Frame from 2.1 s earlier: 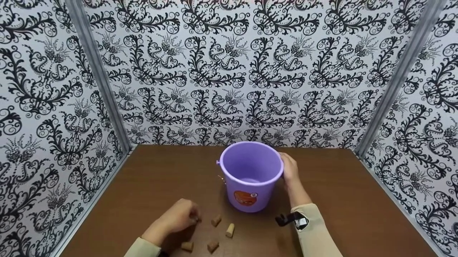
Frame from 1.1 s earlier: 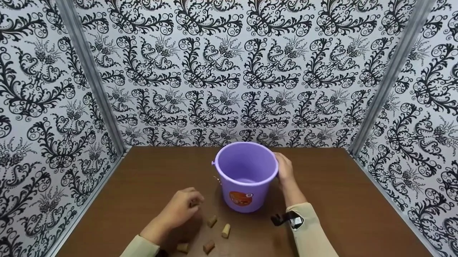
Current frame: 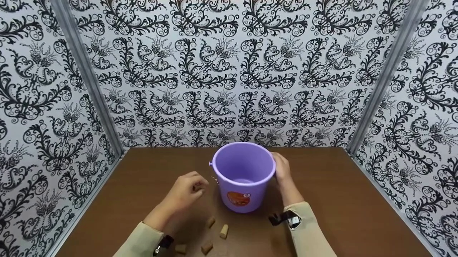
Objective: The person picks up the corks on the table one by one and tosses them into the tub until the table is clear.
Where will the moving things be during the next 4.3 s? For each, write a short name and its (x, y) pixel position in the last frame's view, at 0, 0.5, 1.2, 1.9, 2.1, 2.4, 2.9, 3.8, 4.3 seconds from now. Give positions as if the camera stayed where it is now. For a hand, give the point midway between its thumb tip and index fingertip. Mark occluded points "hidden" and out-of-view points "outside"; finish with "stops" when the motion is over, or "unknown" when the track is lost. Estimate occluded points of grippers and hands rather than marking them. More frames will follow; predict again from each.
small brown cork: (198, 187) (200, 182) (205, 179) (209, 175) (210, 173) (214, 171) (219, 168) (226, 160) (228, 155)
left hand: (206, 190) (209, 184) (215, 181) (218, 176) (221, 175) (222, 173) (225, 171) (234, 163) (236, 159)

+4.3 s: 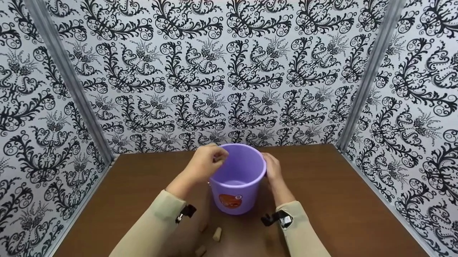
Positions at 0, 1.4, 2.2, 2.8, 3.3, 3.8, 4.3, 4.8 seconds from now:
small brown cork: (218, 158) (230, 154) hidden hidden hidden hidden hidden hidden
left hand: (226, 161) (236, 158) (237, 154) (234, 163) (234, 172) (231, 181) (224, 190) (219, 204)

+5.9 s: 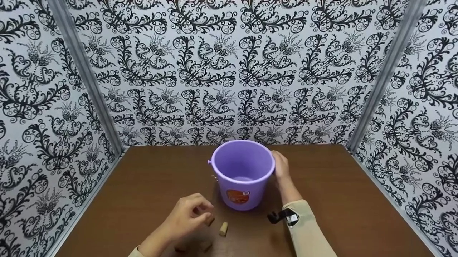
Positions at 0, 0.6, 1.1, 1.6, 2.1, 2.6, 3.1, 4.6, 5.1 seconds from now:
small brown cork: (180, 248) (180, 248) (180, 248) (180, 248) (180, 248) (180, 248) (180, 248) (185, 233) (191, 221)
left hand: (212, 214) (204, 219) (199, 226) (198, 235) (195, 244) (193, 247) (187, 251) (191, 241) (197, 228)

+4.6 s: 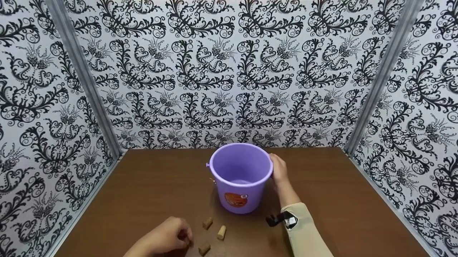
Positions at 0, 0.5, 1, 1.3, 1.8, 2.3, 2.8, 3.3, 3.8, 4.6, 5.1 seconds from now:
small brown cork: (183, 236) (189, 224) (197, 218) (199, 214) (206, 210) (211, 206) (212, 198) (213, 187) (212, 177) (217, 164) (220, 164)
left hand: (189, 244) (195, 232) (202, 225) (203, 221) (212, 216) (217, 211) (218, 203) (221, 192) (221, 181) (226, 170) (229, 170)

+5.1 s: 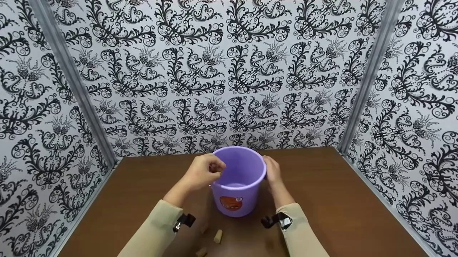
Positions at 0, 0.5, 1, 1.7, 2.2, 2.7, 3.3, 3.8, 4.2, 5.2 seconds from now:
small brown cork: (214, 168) (221, 167) (226, 167) (232, 161) (235, 161) (235, 159) hidden hidden hidden hidden
left hand: (223, 173) (229, 172) (233, 172) (238, 167) (241, 167) (241, 164) (240, 165) (240, 172) (227, 181) (209, 189)

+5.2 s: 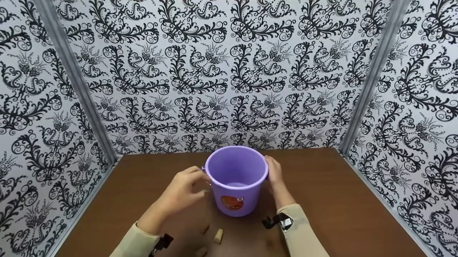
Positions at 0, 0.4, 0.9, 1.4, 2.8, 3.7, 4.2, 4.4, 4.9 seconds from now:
left hand: (210, 189) (205, 193) (205, 202) (206, 216) (209, 227) (203, 230) (202, 231) (201, 231) (205, 227)

